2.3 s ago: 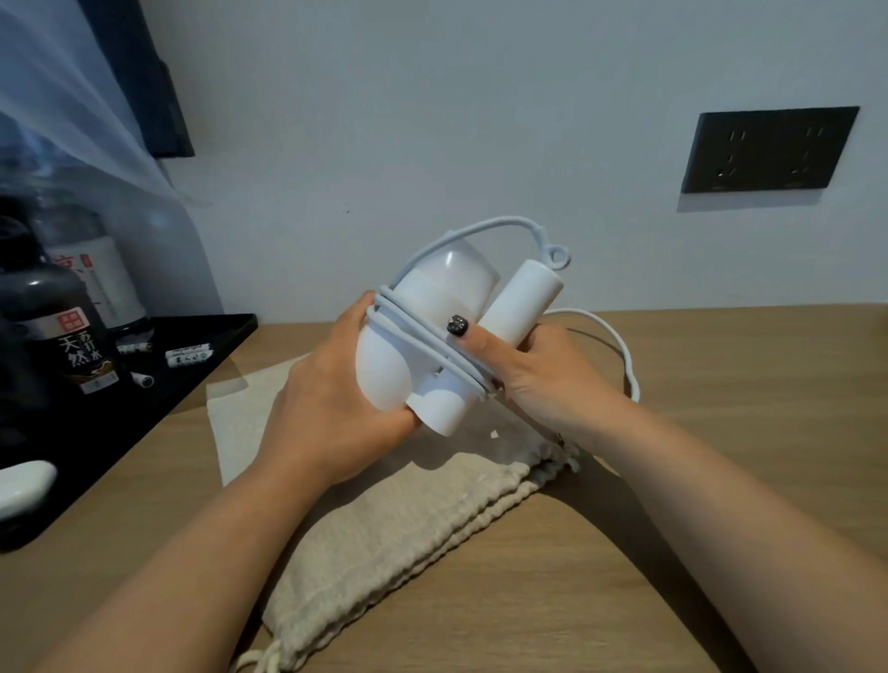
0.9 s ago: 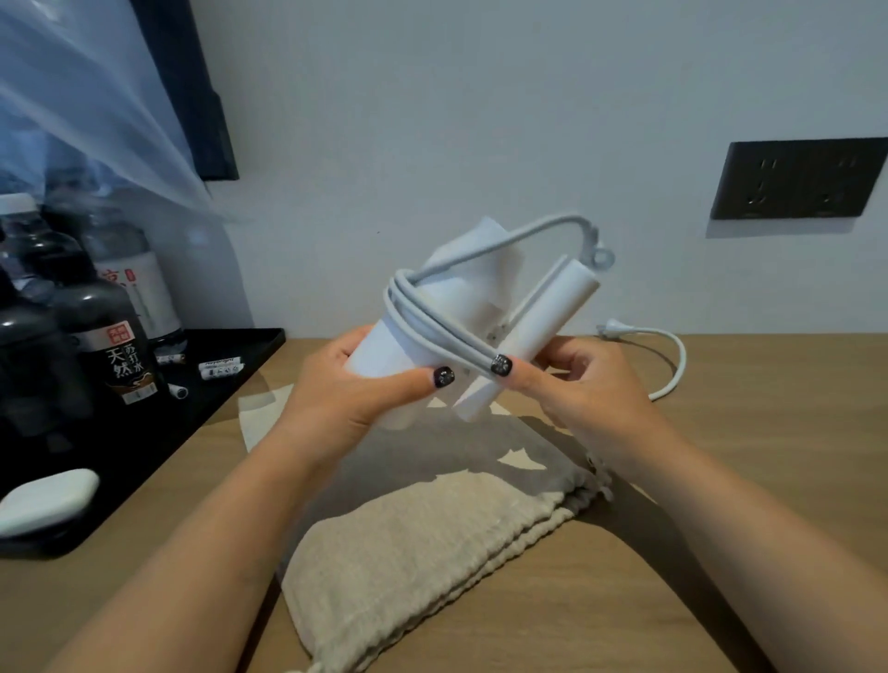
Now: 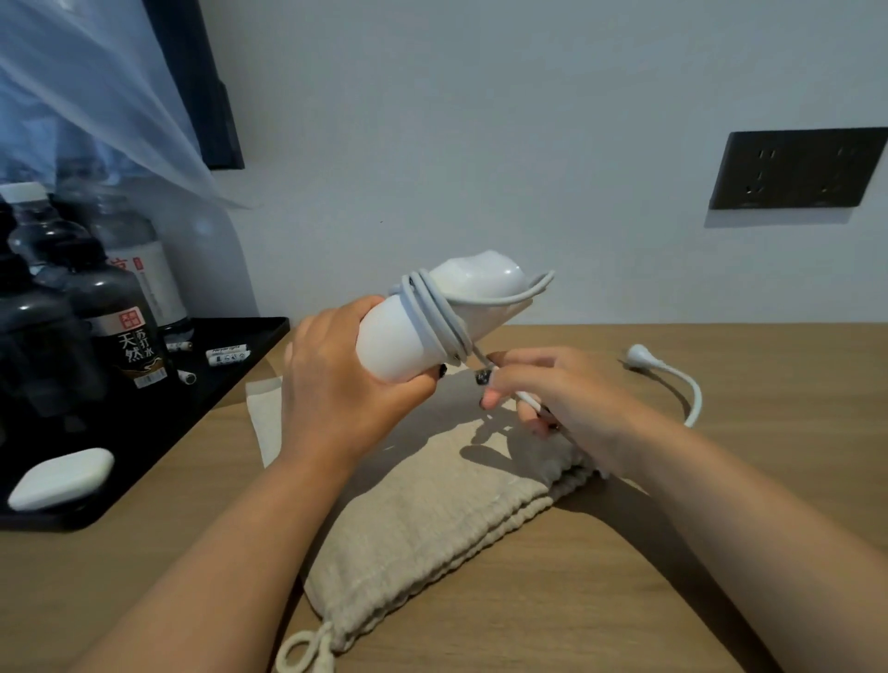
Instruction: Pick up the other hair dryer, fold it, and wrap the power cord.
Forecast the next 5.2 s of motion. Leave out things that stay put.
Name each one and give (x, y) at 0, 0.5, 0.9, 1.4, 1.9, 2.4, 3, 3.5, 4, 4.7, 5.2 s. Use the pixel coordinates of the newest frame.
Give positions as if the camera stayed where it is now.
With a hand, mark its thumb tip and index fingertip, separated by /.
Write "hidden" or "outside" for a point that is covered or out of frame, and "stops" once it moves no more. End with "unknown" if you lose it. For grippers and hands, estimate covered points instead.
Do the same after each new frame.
white folding hair dryer with cord: (437, 316) (488, 333) (494, 330) (471, 332) (449, 307) (471, 319) (514, 331) (486, 382) (451, 357) (414, 341) (433, 342)
left hand: (438, 370)/(388, 299) (450, 373)/(434, 301) (499, 384)/(423, 287) (454, 378)/(476, 342) (465, 375)/(400, 290) (482, 408)/(433, 290) (489, 411)/(457, 298) (458, 447)/(474, 374) (484, 389)/(434, 333) (435, 366)/(378, 319) (463, 390)/(403, 317)
right hand: (477, 384)/(474, 390) (511, 301)/(519, 360) (523, 297)/(543, 348) (509, 313)/(517, 359) (507, 323)/(501, 386) (509, 304)/(475, 372) (533, 293)/(522, 352) (522, 374)/(495, 376) (501, 343)/(528, 386) (532, 348)/(529, 344) (513, 340)/(513, 327)

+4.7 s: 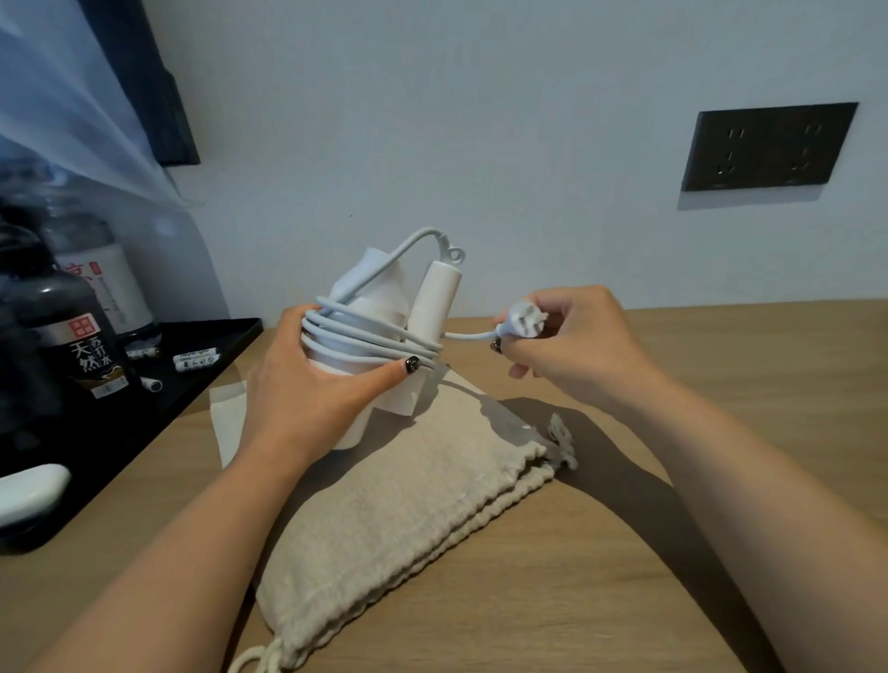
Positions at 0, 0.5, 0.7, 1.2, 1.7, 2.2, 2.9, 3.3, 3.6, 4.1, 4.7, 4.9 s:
white folding hair dryer with cord: (380, 337) (398, 337) (401, 339) (432, 329) (462, 313) (459, 326) (445, 341) (444, 341) (452, 334) (440, 334) (434, 342) (419, 330)
left hand: (402, 362)/(342, 316) (430, 385)/(367, 312) (432, 391)/(372, 312) (473, 399)/(397, 294) (494, 385)/(414, 281) (483, 400)/(419, 284) (468, 381)/(417, 325) (475, 394)/(416, 321) (481, 395)/(420, 301) (469, 396)/(403, 292) (459, 382)/(402, 317) (446, 379)/(381, 302)
right hand: (501, 339)/(499, 335) (481, 332)/(481, 319) (483, 323)/(493, 330) (494, 301)/(510, 322) (532, 262)/(531, 286) (522, 270)/(528, 267) (511, 264)/(470, 301) (518, 268)/(513, 261) (527, 257)/(521, 258) (507, 277)/(515, 265) (506, 274)/(523, 254) (489, 287)/(510, 265)

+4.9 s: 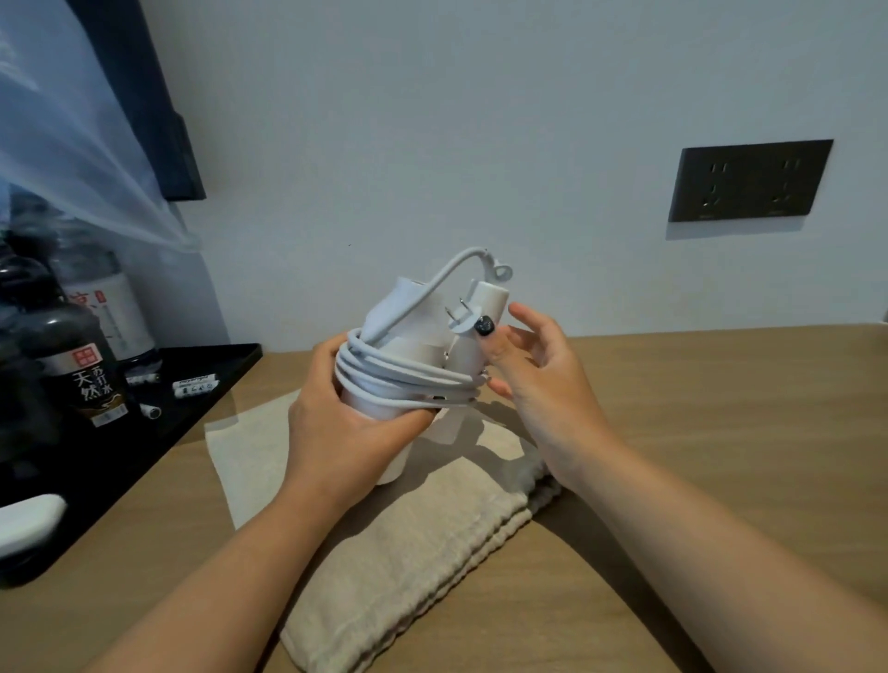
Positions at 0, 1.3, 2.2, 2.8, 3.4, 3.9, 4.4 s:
white folding hair dryer with cord: (413, 361) (441, 393) (430, 383) (368, 363) (395, 361) (399, 340) (436, 334)
left hand: (440, 410)/(378, 334) (442, 442)/(421, 364) (448, 421)/(410, 359) (397, 372)/(349, 342) (418, 398)/(385, 342) (409, 381)/(398, 333) (466, 380)/(401, 328)
right hand: (481, 320)/(503, 297) (545, 321)/(517, 296) (498, 311)/(494, 291) (434, 383)/(421, 358) (426, 382)/(438, 371) (428, 363)/(426, 351) (485, 379)/(471, 346)

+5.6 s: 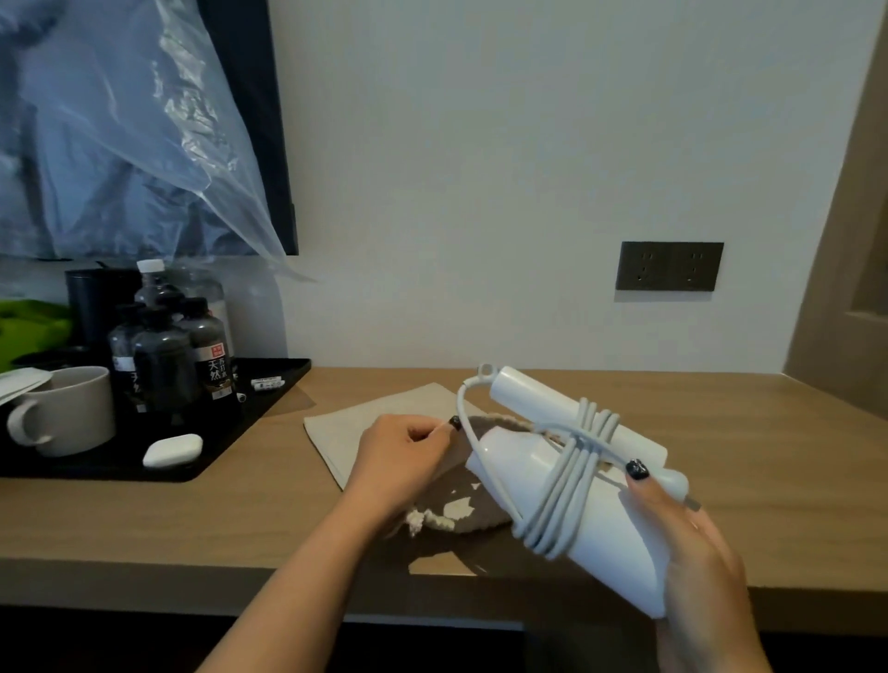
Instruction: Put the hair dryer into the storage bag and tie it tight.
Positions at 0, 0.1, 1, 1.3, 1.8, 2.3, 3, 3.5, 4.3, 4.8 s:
white folding hair dryer with cord: (576, 486) (598, 501) (545, 465) (512, 480) (499, 414) (481, 415) (503, 416) (489, 410) hidden hidden
beige drawstring storage bag: (402, 451) (406, 451) (446, 483) (450, 474) (453, 415) (464, 391) (468, 387) (469, 383) (455, 386) (452, 388)
left hand: (448, 423)/(450, 453) (462, 416)/(459, 454) (488, 402)/(509, 417) (490, 405)/(506, 421) (447, 446)/(430, 391) (437, 445)/(441, 391) (457, 443)/(445, 374) (461, 446)/(432, 372) (433, 426)/(401, 362) (417, 403)/(406, 359)
right hand: (622, 474)/(623, 481) (645, 489)/(656, 511) (566, 481)/(585, 449) (531, 494)/(529, 467) (515, 428)/(526, 410) (497, 423)/(494, 411) (518, 442)/(529, 405) (496, 417)/(522, 357) (463, 435)/(453, 386) (463, 438)/(458, 403)

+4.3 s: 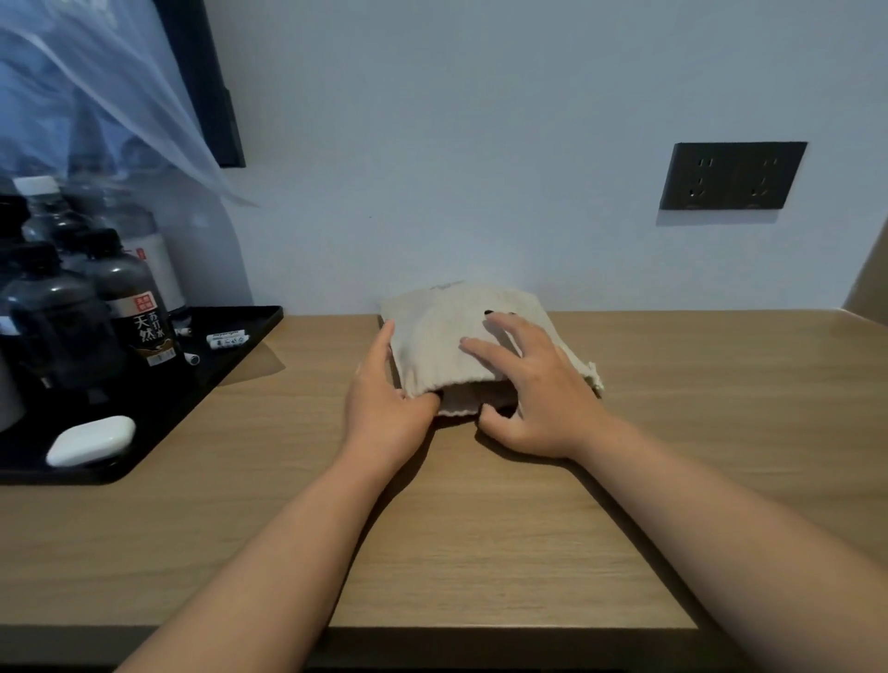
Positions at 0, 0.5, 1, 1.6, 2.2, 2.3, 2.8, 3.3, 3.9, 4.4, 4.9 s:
beige drawstring storage bag: (465, 340) (460, 343) (504, 341) (543, 352) (542, 347) (544, 345) (538, 344) (532, 342) (531, 340) (541, 349) (550, 339)
left hand: (439, 394)/(393, 312) (418, 368)/(400, 309) (437, 389)/(440, 370) (415, 379)/(421, 378) (377, 349)/(399, 351) (378, 345)/(407, 355) (408, 363)/(411, 382) (459, 414)/(451, 439) (432, 401)/(392, 446) (423, 401)/(428, 391) (579, 433)/(592, 393)
right hand: (479, 406)/(463, 340) (476, 405)/(469, 362) (558, 388)/(539, 368) (436, 390)/(439, 385) (452, 380)/(455, 383) (453, 379)/(455, 382) (455, 391)/(459, 393) (483, 395)/(488, 394) (511, 389)/(508, 390) (625, 424)/(625, 389) (605, 414)/(615, 418)

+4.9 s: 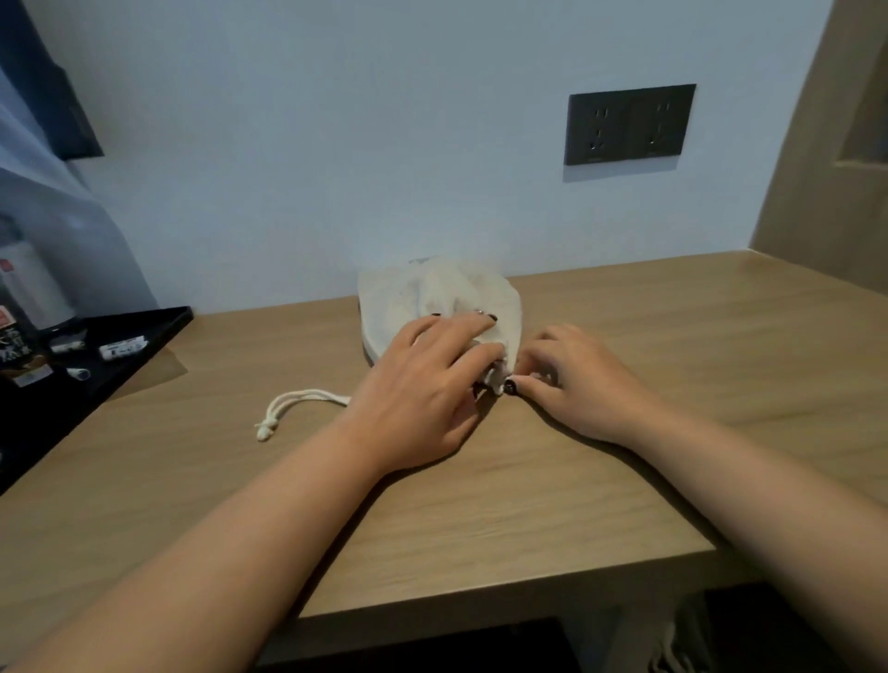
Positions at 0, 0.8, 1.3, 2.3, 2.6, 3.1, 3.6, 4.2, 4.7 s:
left hand: (473, 399)/(488, 358) (506, 362)/(506, 367) (507, 371)/(503, 374) (521, 387)/(508, 384) (503, 378)/(485, 380) (485, 367)/(482, 370) (489, 364)/(487, 369) (492, 358)/(495, 358) (466, 380)/(467, 338)
right hand: (505, 377)/(514, 379) (535, 323)/(517, 341) (537, 330)/(563, 360) (531, 350)/(566, 382) (549, 327)/(576, 365) (567, 312)/(605, 354) (517, 331)/(490, 323) (550, 317)/(567, 362) (542, 325)/(552, 363)

